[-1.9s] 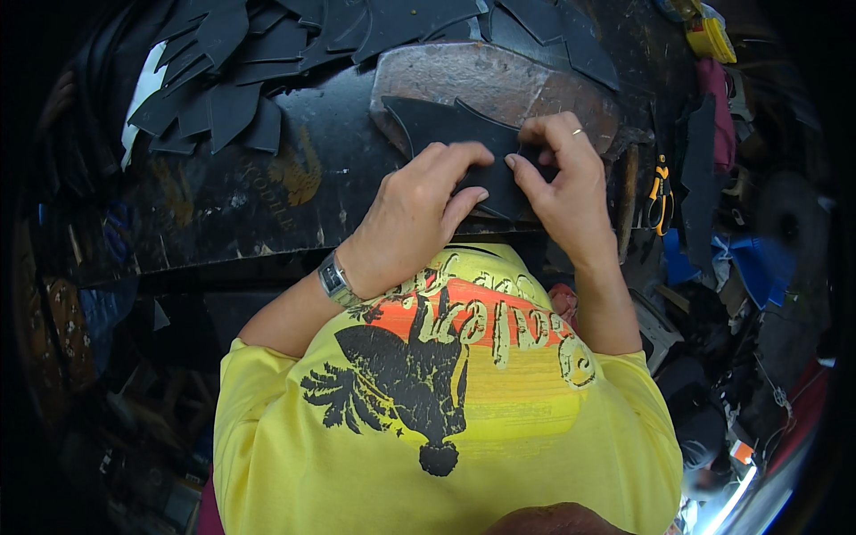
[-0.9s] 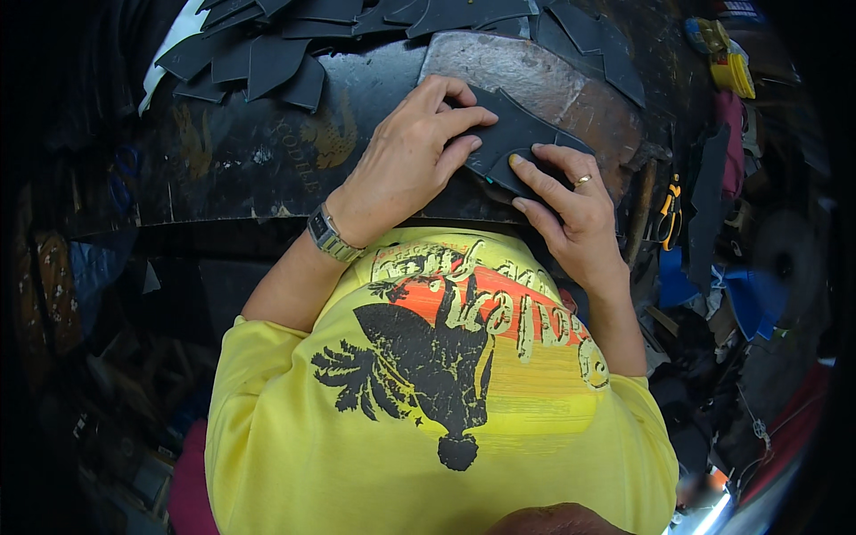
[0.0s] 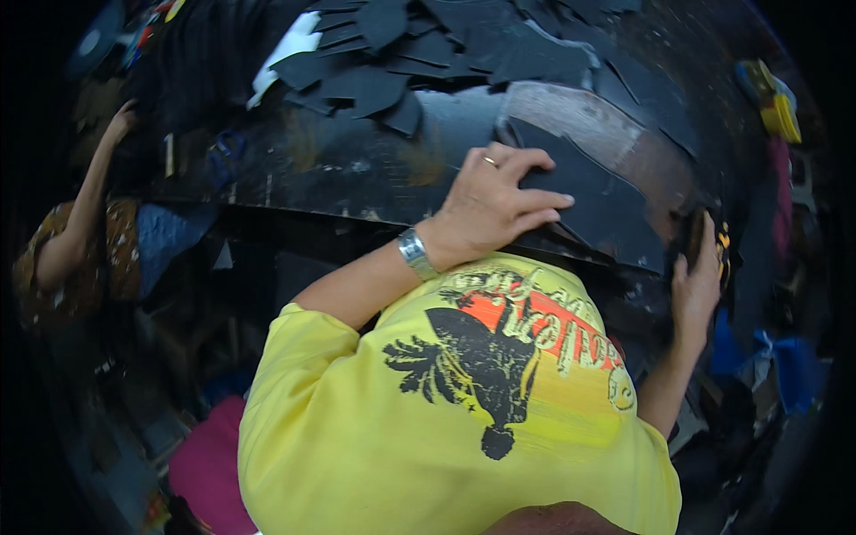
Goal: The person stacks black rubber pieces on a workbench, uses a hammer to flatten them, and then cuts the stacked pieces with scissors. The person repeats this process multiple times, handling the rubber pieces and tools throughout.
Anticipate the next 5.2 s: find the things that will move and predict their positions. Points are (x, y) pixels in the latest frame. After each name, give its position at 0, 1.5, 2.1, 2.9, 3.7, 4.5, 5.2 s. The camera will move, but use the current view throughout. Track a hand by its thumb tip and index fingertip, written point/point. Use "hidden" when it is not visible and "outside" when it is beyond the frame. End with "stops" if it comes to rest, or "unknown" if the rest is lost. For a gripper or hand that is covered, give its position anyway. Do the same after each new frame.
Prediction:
joined black rubber panel with notched edge: (588, 198) (591, 190) (591, 194) (606, 202) (606, 194) stops
wooden-handled claw hammer: (693, 238) (638, 202) (657, 212) (707, 234) (703, 206) (692, 199) (692, 216)
left hand: (545, 216)/(560, 200) (566, 209)/(566, 158) (544, 168)/(562, 157) (554, 201)/(558, 157) (574, 423)/(634, 351) (626, 329)/(658, 296) (603, 149)/(628, 113)
right hand: (689, 252)/(706, 211) (631, 227)/(638, 201) (627, 246)/(637, 211) (670, 256)/(690, 218) (692, 223)/(708, 214) (688, 229)/(711, 208) (661, 139)/(682, 91)

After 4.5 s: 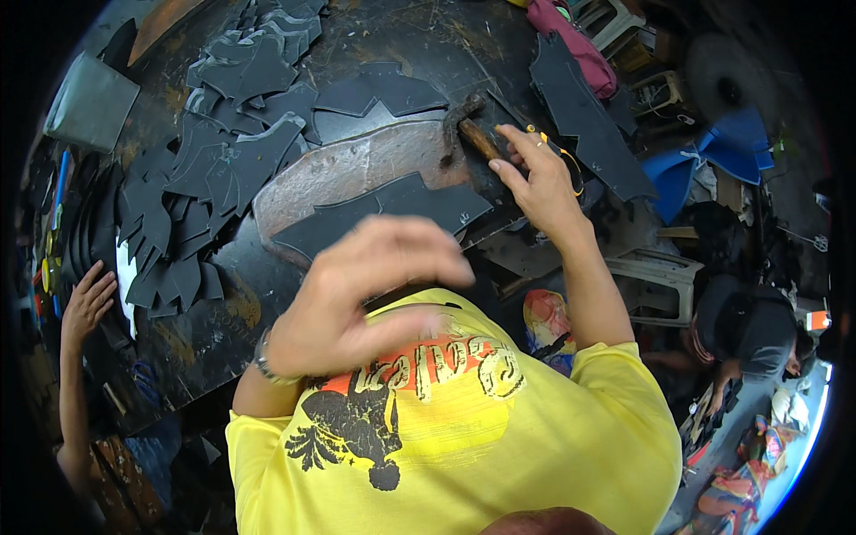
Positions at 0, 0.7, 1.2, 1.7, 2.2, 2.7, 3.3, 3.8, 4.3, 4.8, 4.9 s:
joined black rubber panel with notched edge: (381, 210) (381, 210) (389, 213) (386, 213) (392, 210) (396, 205) stops
wooden-handled claw hammer: (476, 138) (492, 156) stops
small angular black rubber pieces: (383, 92) (377, 89) (382, 85) (451, 51) (479, 46) stops
curved black rubber piece with pale edge: hidden hidden hidden hidden hidden hidden (622, 110) (617, 108) (622, 107) (647, 80) (569, 86)
left hand: (427, 335)/(443, 282) (356, 182)/(350, 136) (363, 183)/(360, 142) (358, 179)/(358, 139) (384, 194)/(378, 155) (395, 216)/(384, 168) (379, 211)/(374, 169) (380, 212)/(373, 169) (385, 212)/(378, 169) stops
right hand: (494, 163)/(501, 126) (421, 111)/(407, 56) (421, 110)/(420, 71) (463, 53)/(466, 30) (509, 97)/(512, 69) (617, 159)/(637, 136) (612, 168)/(624, 149) (619, 124)/(633, 117) (624, 120)/(633, 117) (650, 101)/(652, 95) (601, 105)/(598, 94)

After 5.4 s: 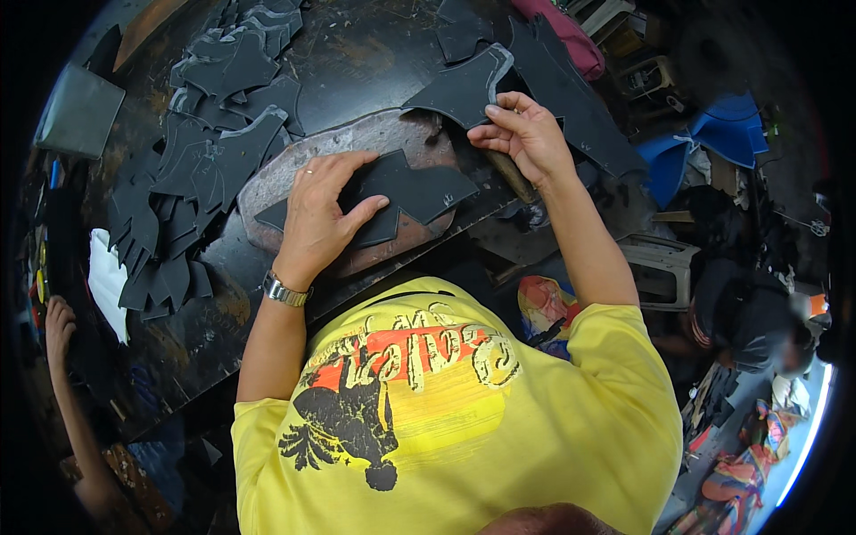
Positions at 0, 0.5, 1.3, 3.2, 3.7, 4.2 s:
curved black rubber piece with pale edge: (464, 88) (438, 85) stops
right hand: (487, 107)/(490, 100) (540, 151)/(551, 94) (587, 170)/(603, 109) (608, 122)/(603, 100) (606, 123)/(606, 107) (599, 132)/(596, 117)

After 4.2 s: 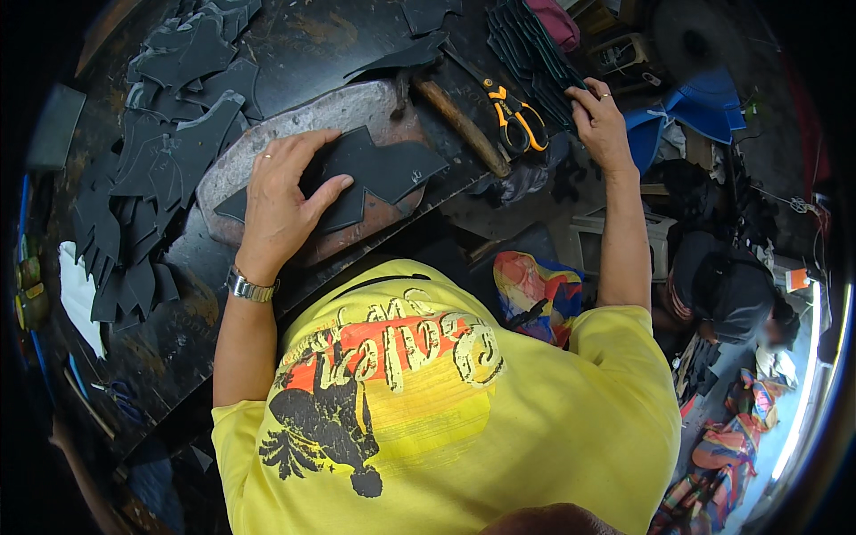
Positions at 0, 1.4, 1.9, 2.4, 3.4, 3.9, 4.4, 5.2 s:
joined black rubber panel with notched edge: (350, 169) (350, 169) (349, 170) (350, 170) (352, 193) (337, 220) (341, 228) (336, 236)
curved black rubber piece with pale edge: (404, 56) (404, 56) (404, 56) (404, 56) (416, 55) (440, 78) (361, 131) (358, 136)
stack of long black panels with green backing: (535, 59) (534, 58) (543, 50) (545, 57) (550, 67) stops
left hand: (343, 180)/(333, 135) (342, 179)/(333, 133) (343, 180)/(334, 134) (345, 180)/(336, 137) (347, 183)/(345, 150) (334, 200)/(330, 167) (332, 211)/(323, 184) (335, 211)/(325, 182)
right hand: (574, 104)/(570, 89) (564, 111)/(561, 95) (581, 97)/(583, 85) (554, 113)/(561, 72) (446, 73)/(433, 59) (459, 118)/(452, 103) (391, 172)/(386, 155) (396, 164)/(396, 131)

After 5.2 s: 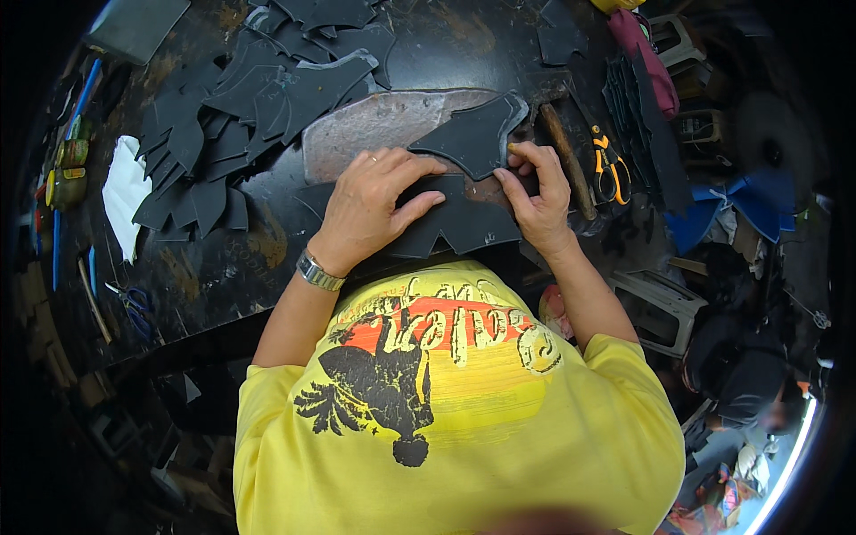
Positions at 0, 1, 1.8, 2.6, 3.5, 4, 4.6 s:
curved black rubber piece with pale edge: (473, 138) (474, 139) (469, 126) (542, 51) (517, 62) stops
left hand: (435, 199)/(434, 169) (435, 199)/(435, 170) (432, 194)/(432, 168) (424, 183)/(432, 159) (424, 188)/(425, 154) (421, 186)/(422, 160) (414, 184)/(417, 161)
right hand: (499, 175)/(511, 146) (516, 161)/(528, 126) (507, 101)/(503, 61) (584, 59)/(585, 51) (561, 73)/(572, 53) (639, 176)/(680, 136) (667, 168)/(679, 147)

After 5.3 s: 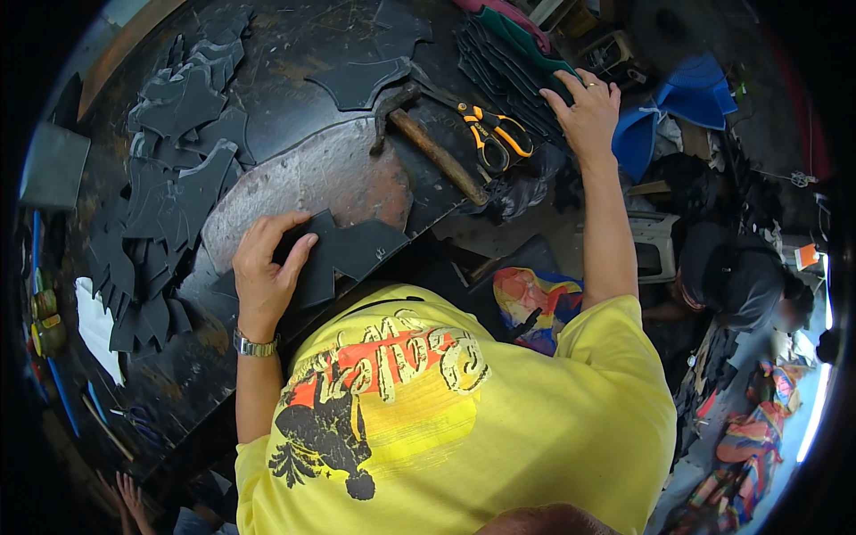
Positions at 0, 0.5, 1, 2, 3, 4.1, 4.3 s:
right hand: (546, 90)/(559, 72) (554, 81)/(540, 65) (532, 82)/(541, 68) (520, 110)/(523, 69) (523, 106)/(528, 75) (554, 80)/(556, 61) (537, 85)/(543, 63)

